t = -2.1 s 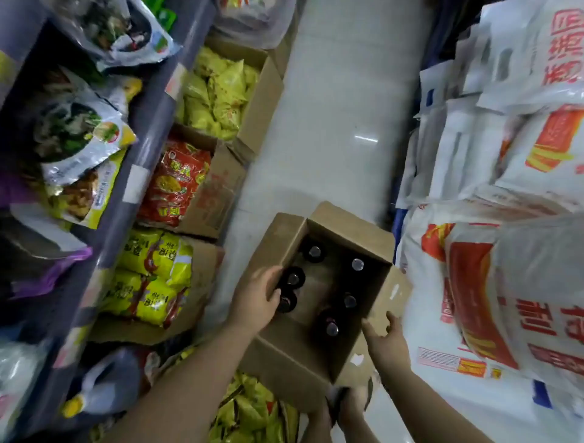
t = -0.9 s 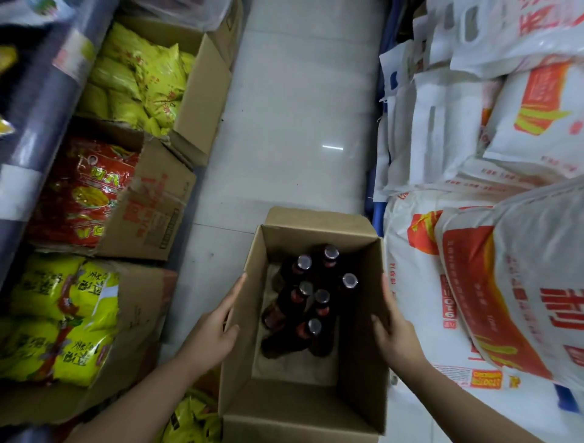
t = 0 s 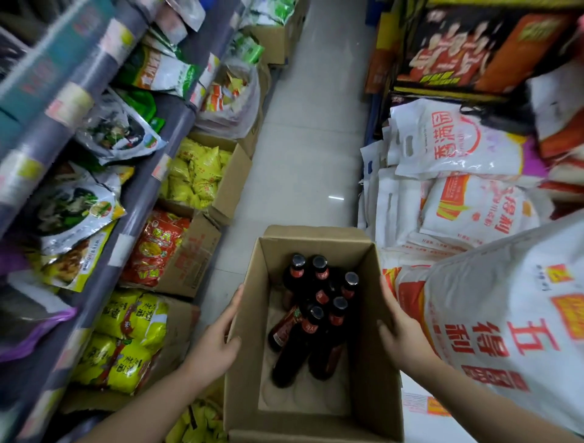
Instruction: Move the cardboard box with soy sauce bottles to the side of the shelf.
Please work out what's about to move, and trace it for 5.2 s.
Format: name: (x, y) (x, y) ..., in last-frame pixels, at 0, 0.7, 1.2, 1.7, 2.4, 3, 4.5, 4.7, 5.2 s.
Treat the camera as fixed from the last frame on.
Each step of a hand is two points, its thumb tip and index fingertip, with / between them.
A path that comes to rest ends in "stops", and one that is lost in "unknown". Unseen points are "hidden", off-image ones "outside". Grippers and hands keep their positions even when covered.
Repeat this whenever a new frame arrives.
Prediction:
open cardboard box: (315, 333) (408, 152) outside outside outside outside outside outside outside
dark soy sauce bottle with red label: (287, 327) (339, 170) outside outside outside outside outside outside outside
dark soy sauce bottle with red label: (296, 352) (368, 195) outside outside outside outside outside outside outside
dark soy sauce bottle with red label: (318, 279) (404, 71) outside outside outside outside outside outside outside
dark soy sauce bottle with red label: (328, 343) (444, 187) outside outside outside outside outside outside outside
dark soy sauce bottle with red label: (294, 281) (352, 92) outside outside outside outside outside outside outside
dark soy sauce bottle with red label: (347, 292) (476, 75) outside outside outside outside outside outside outside
left hand: (237, 337)/(244, 283) (233, 144)/(253, 46) outside outside outside outside outside outside outside
right hand: (379, 323)/(379, 275) (569, 101)/(565, 7) outside outside outside outside outside outside outside

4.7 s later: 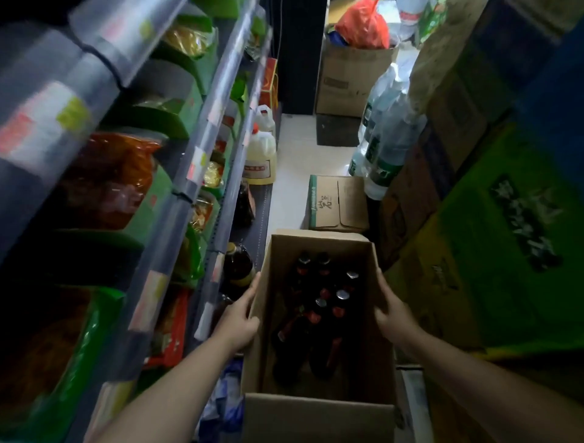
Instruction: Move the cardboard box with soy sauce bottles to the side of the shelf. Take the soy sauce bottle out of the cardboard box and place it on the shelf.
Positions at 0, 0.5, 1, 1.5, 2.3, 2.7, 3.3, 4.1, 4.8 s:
open cardboard box: (321, 324) (316, 297) (315, 300) (315, 311) (313, 305) stops
dark soy sauce bottle with red label: (286, 331) (294, 309) (298, 306) (299, 311) (312, 311) (314, 313) (307, 319) (307, 305) (252, 62)
dark soy sauce bottle with red label: (297, 347) (300, 318) (305, 315) (308, 319) (321, 324) (325, 326) (325, 333) (349, 315) (490, 62)
dark soy sauce bottle with red label: (322, 274) (321, 272) (319, 277) (321, 291) (324, 304) (324, 304) (324, 304) hidden hidden
dark soy sauce bottle with red label: (329, 340) (323, 314) (322, 311) (325, 317) (333, 317) (333, 317) (333, 317) hidden hidden
dark soy sauce bottle with red label: (299, 279) (303, 273) (305, 278) (307, 289) (308, 287) (308, 287) (308, 287) (308, 287) hidden
dark soy sauce bottle with red label: (348, 287) (337, 279) (333, 283) (333, 297) (329, 289) (329, 289) (329, 289) (329, 289) hidden
left hand: (254, 318)/(261, 273) (268, 299)/(275, 268) (278, 302)/(282, 274) (282, 317)/(281, 290) (314, 320)/(305, 303) (316, 317)/(315, 303) (312, 320)/(310, 312) (320, 305)/(318, 296) outside
right hand: (374, 309)/(377, 266) (357, 294)/(361, 265) (349, 296)/(352, 272) (349, 314)/(352, 290) (325, 319)/(337, 314) (332, 318)/(327, 322) (315, 332)/(320, 325) (334, 313)/(340, 306) outside/(417, 58)

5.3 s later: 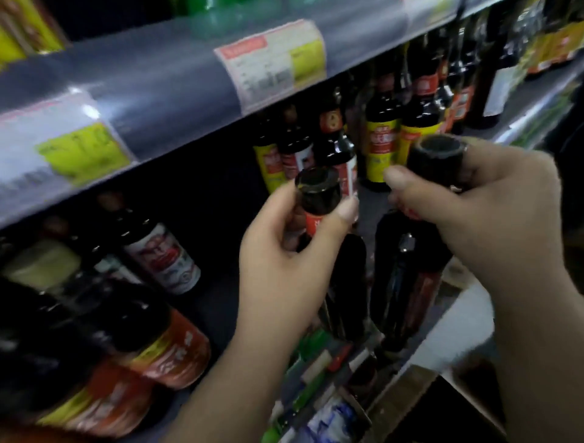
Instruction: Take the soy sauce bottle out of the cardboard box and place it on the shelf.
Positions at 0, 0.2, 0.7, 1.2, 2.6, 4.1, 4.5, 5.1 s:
dark soy sauce bottle with red label: (336, 265) (294, 270) (248, 251) (237, 236) (200, 203) hidden hidden hidden
dark soy sauce bottle with red label: (412, 256) (373, 236) (302, 215) (280, 216) (236, 194) hidden hidden hidden
left hand: (358, 198)/(354, 188) (288, 185)/(290, 184) (227, 165)/(220, 161) (209, 166)/(201, 159) (182, 160)/(168, 156) (492, 384)/(499, 372) (464, 420)/(468, 409) outside/(462, 431)
right hand: (388, 163)/(403, 160) (325, 143)/(341, 138) (256, 137)/(266, 134) (230, 145)/(241, 153) (205, 145)/(200, 136) (543, 425)/(553, 416) outside outside

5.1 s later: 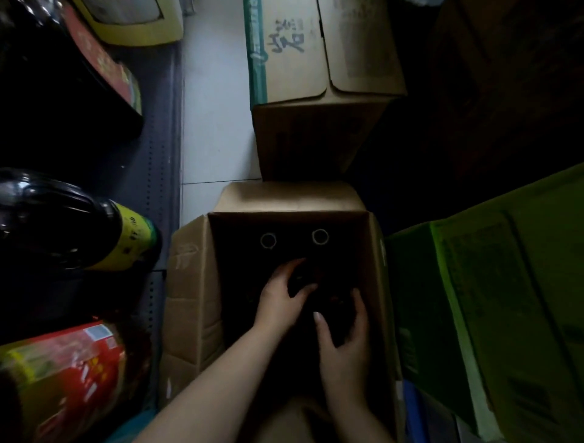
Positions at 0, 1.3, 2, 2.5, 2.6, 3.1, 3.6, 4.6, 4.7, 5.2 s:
dark soy sauce bottle with red label: (301, 279) (299, 296) (249, 316) hidden hidden hidden hidden hidden hidden hidden
dark soy sauce bottle with red label: (338, 311) (335, 321) (369, 334) hidden hidden hidden hidden hidden hidden hidden
left hand: (312, 282)/(304, 255) (300, 302)/(302, 274) (280, 305)/(273, 288) unknown
right hand: (312, 311)/(351, 284) (312, 316)/(326, 297) (335, 326)/(343, 299) unknown

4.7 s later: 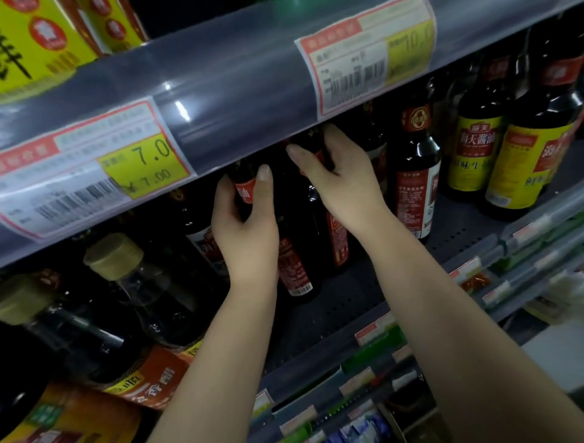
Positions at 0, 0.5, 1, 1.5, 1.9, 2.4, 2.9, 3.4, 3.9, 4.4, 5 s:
dark soy sauce bottle with red label: (278, 236) (277, 233) (287, 221) (287, 221) (287, 221) (287, 221) (287, 221) (287, 221) (287, 221) (287, 221) hidden
dark soy sauce bottle with red label: (325, 208) (321, 209) (309, 189) stops
dark soy sauce bottle with red label: outside outside outside outside outside outside outside outside (571, 411) outside (328, 267)
dark soy sauce bottle with red label: outside outside outside outside outside outside outside outside outside outside (430, 245)
left hand: (263, 166)/(259, 163) (269, 161)/(254, 154) (369, 234)/(356, 206) outside outside outside outside outside outside outside (321, 173)/(332, 163)
right hand: (294, 146)/(293, 128) (283, 145)/(286, 131) (421, 224)/(421, 203) outside outside outside outside outside outside outside (429, 154)/(408, 151)

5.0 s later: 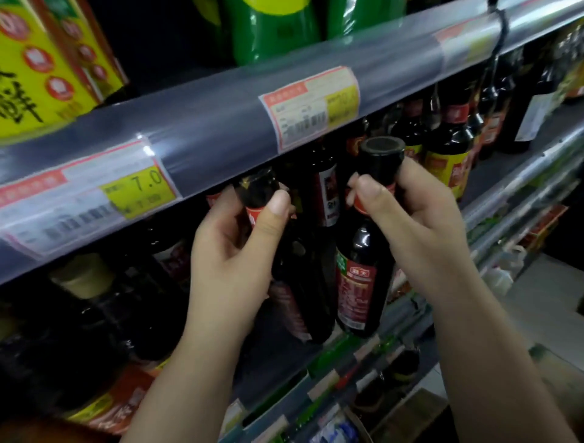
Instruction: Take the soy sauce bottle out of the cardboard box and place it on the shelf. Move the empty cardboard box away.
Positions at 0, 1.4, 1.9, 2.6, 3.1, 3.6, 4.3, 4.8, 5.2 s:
dark soy sauce bottle with red label: (290, 269) (239, 278) (251, 271) (244, 277) (252, 277) (248, 272) (258, 276) hidden hidden
dark soy sauce bottle with red label: (367, 247) (286, 252) (301, 243) (292, 247) (293, 247) (291, 247) (302, 240) (302, 240) hidden
left hand: (282, 194)/(289, 186) (237, 217)/(222, 211) (234, 217)/(241, 206) (238, 230)/(210, 212) (246, 226)/(223, 204) (231, 227)/(218, 206) (383, 286)/(379, 255) (508, 345)/(509, 331) (477, 425)/(482, 414)
right hand: (360, 179)/(346, 177) (259, 200)/(257, 191) (289, 197)/(281, 181) (274, 211)/(279, 185) (281, 206)/(276, 188) (279, 207)/(277, 186) (411, 251)/(413, 228) outside outside

